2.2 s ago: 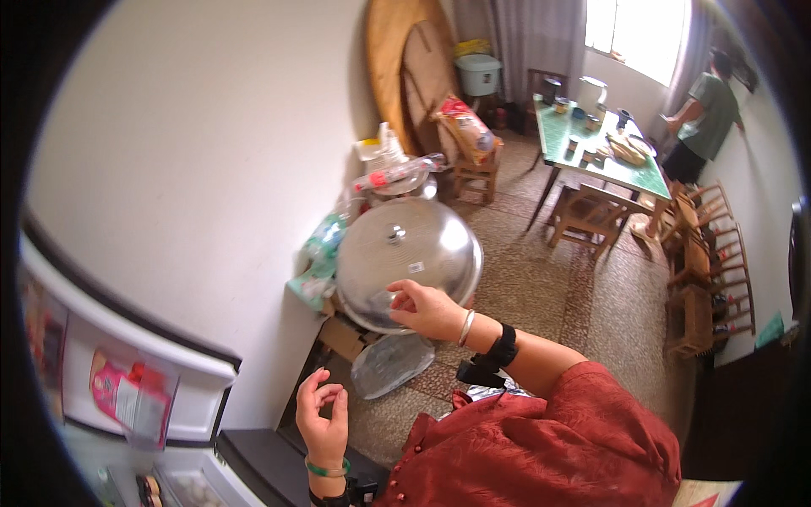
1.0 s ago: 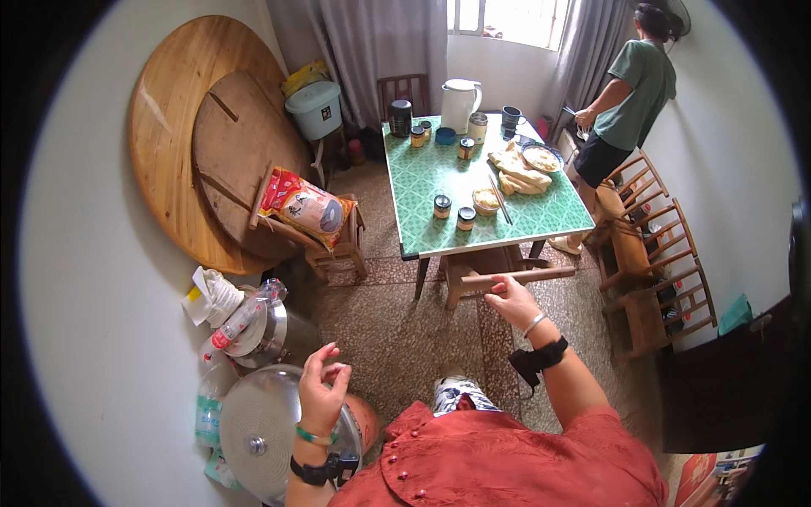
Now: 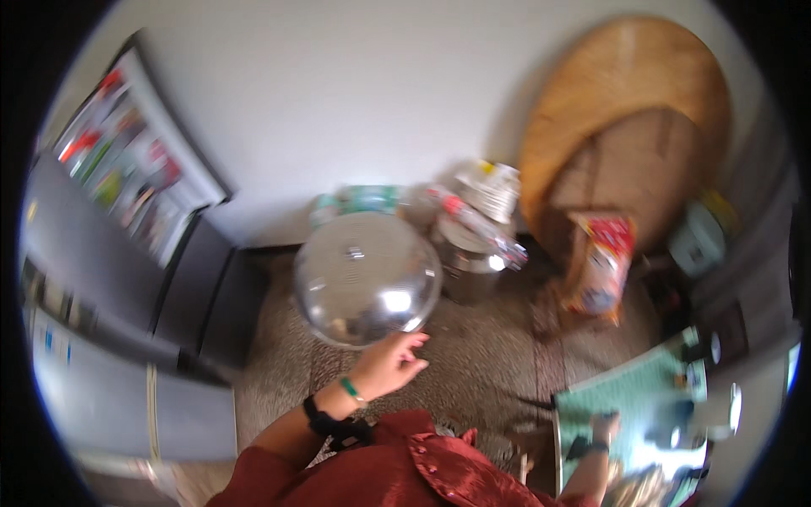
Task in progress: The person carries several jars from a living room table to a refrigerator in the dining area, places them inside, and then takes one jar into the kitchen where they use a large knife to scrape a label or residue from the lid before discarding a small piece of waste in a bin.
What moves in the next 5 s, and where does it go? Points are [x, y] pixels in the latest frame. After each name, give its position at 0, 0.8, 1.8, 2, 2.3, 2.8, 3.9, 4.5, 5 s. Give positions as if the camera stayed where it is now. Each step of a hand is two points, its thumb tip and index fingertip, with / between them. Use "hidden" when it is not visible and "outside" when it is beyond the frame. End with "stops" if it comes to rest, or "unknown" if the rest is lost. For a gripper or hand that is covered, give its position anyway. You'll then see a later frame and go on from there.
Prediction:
small glass jar with black lid and orange label: [504, 441] [218, 360] [132, 249] [129, 233] [117, 175] [123, 102] [116, 118] stops
grey refrigerator door with shelves: [158, 139] [158, 139] [158, 139] [158, 139] [158, 139] [158, 139] [158, 139] [214, 105] [168, 145]
left hand: [435, 369]/[435, 344] [238, 380]/[237, 348] [139, 262]/[144, 248] [140, 248]/[139, 232] [131, 251]/[122, 235] [106, 276]/[98, 270] [103, 273]/[101, 263] [132, 257]/[131, 249] [155, 240]/[156, 231]
right hand: [596, 429]/[612, 424] [228, 367]/[217, 338] [138, 257]/[144, 250] [129, 241]/[136, 234] [115, 171]/[123, 165] [118, 108]/[128, 100] [165, 121]/[171, 114] [241, 109]/[247, 114] [177, 195]/[179, 188]

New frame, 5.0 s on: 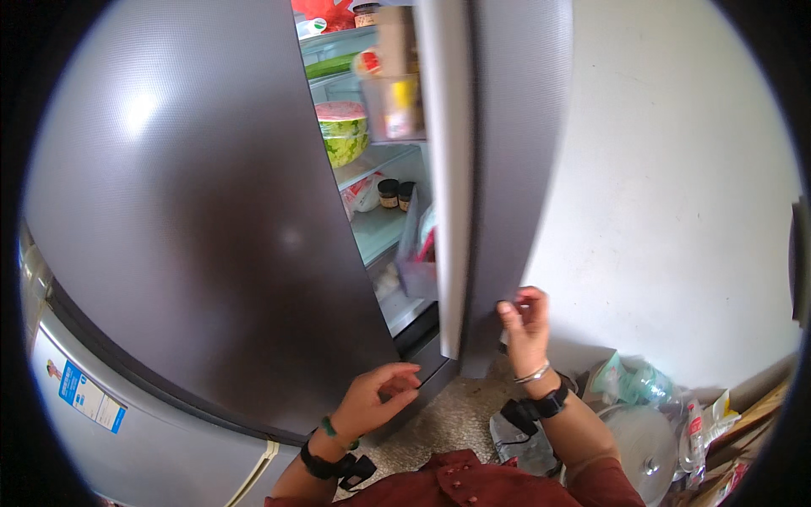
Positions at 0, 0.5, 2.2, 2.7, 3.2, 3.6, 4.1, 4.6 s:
grey refrigerator door with shelves: [488, 171] [468, 157] hidden hidden hidden hidden hidden hidden
left hand: [420, 393]/[423, 367] [454, 338]/[449, 312] unknown
right hand: [493, 309]/[504, 296] [562, 418]/[561, 413] unknown

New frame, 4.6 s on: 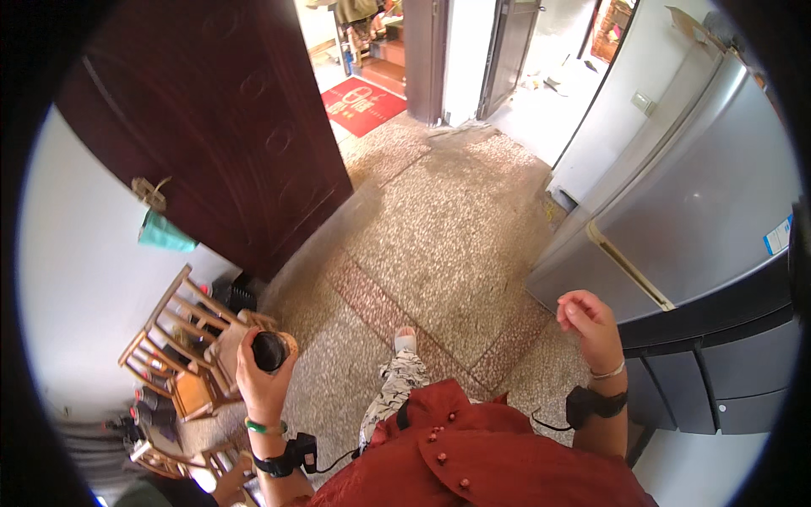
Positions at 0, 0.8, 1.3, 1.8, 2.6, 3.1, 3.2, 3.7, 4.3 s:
small glass jar with black lid and orange label: [274, 350] [440, 73] [503, 17] [544, 6] [593, 21] [612, 37] [619, 42] [651, 57] [678, 83]
left hand: [290, 354]/[256, 329] [438, 101]/[431, 81] [502, 36]/[504, 25] [542, 26]/[545, 16] [590, 38]/[592, 34] [605, 50]/[611, 52] [612, 54]/[617, 58] [648, 68]/[651, 78] [674, 90]/[676, 103]
right hand: [569, 303]/[562, 303] [570, 122]/[565, 126] [497, 49]/[498, 44] [532, 31]/[537, 30] [582, 38]/[587, 41] [601, 47]/[608, 51] [607, 53]/[614, 56] [660, 126]/[662, 132] [675, 176]/[679, 183]

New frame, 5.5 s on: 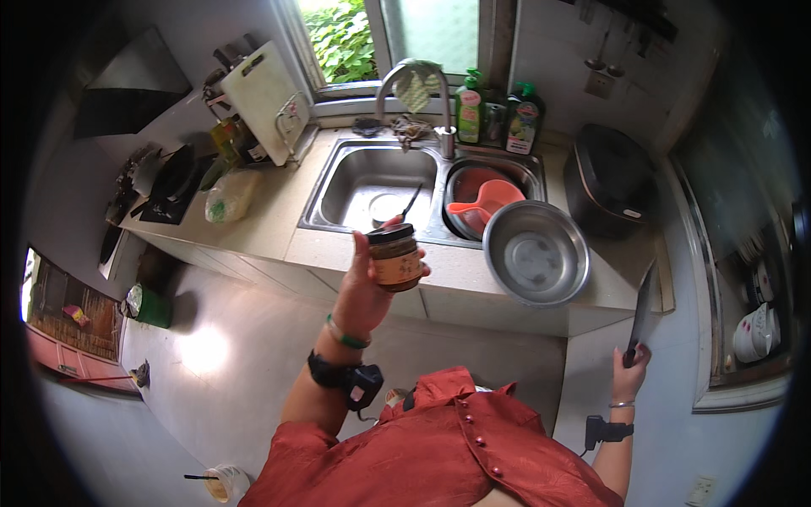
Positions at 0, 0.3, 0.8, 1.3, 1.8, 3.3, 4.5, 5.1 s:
small glass jar with black lid and orange label: [394, 257] [333, 276] [249, 290] [227, 223] [237, 186] [249, 154] [234, 151] [212, 178]
large cleaver with wooden handle: [642, 308] [496, 305] [254, 342] [230, 262] [220, 223] [216, 184] [205, 176] [292, 200]
left hand: [356, 233]/[408, 222] [295, 250]/[348, 247] [218, 285]/[254, 274] [199, 225]/[231, 215] [221, 185]/[248, 186] [230, 147]/[258, 145] [212, 160]/[244, 148] [197, 170]/[222, 167]
right hand: [624, 345]/[632, 342] [499, 321]/[493, 289] [304, 325]/[261, 296] [266, 243]/[242, 217] [259, 208]/[240, 184] [270, 187]/[254, 158] [265, 181]/[251, 155] [319, 229]/[326, 211]

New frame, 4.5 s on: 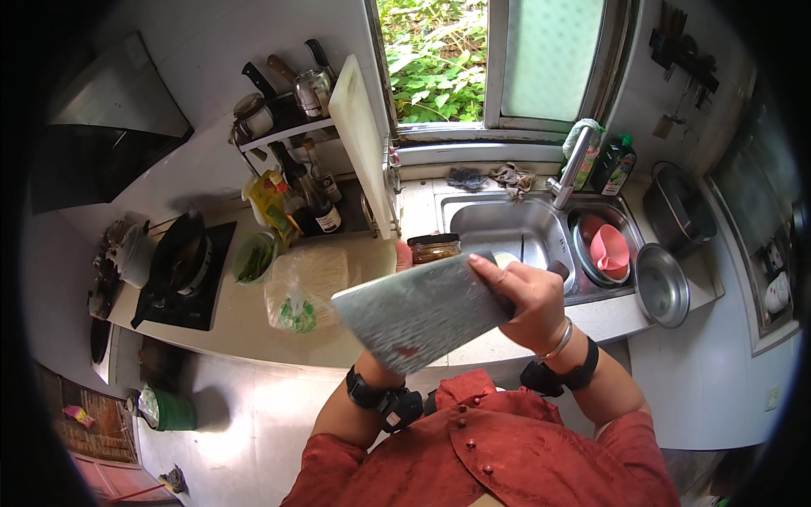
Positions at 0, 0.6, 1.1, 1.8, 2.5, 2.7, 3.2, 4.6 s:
small glass jar with black lid and orange label: [435, 248] [361, 294] [349, 307] [395, 293] [401, 297] [398, 299] [406, 313] [417, 309]
large cleaver with wooden handle: [424, 312] [431, 289] [418, 304] [427, 330] stops
strip of clear plastic jar seal: hidden hidden hidden hidden [425, 290] [423, 291] [438, 279] [437, 287]
left hand: [392, 269]/[438, 241] [322, 283]/[367, 270] [321, 299]/[358, 288] [407, 307]/[396, 276] [407, 307]/[403, 281] [405, 307]/[401, 284] [394, 321]/[411, 290] [408, 319]/[430, 293]
right hand: [497, 292]/[482, 257] [459, 316]/[457, 292] [436, 331]/[438, 315] [428, 289]/[435, 285] [434, 294]/[439, 287] [432, 301]/[439, 295] [443, 269]/[442, 276] [456, 243]/[452, 254]

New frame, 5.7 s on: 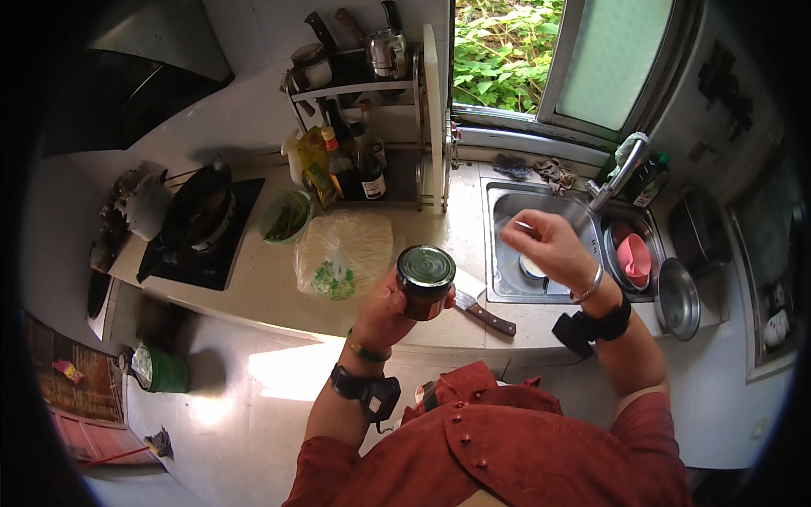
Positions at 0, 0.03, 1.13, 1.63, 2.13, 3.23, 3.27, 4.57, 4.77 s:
small glass jar with black lid and orange label: [426, 281] [426, 280] [485, 277] [470, 285] [333, 399] [144, 437] [140, 435] [90, 419] [90, 412]
strip of clear plastic jar seal: [504, 228] [499, 229] [531, 231] [542, 208] [370, 294] [140, 417] [136, 415] [140, 352] [145, 355]
left hand: [396, 291]/[440, 262] [396, 289]/[440, 262] [469, 298]/[494, 257] [469, 299]/[480, 261] [326, 429]/[340, 368] [142, 443]/[142, 424] [138, 442]/[140, 424] [87, 422]/[92, 417] [87, 414]/[93, 412]
right hand: [498, 244]/[505, 244] [493, 251]/[501, 250] [529, 230]/[532, 226] [526, 232]/[521, 239] [378, 321]/[384, 320] [138, 412]/[141, 416] [134, 410]/[137, 413] [145, 356]/[144, 357] [148, 360]/[148, 360]

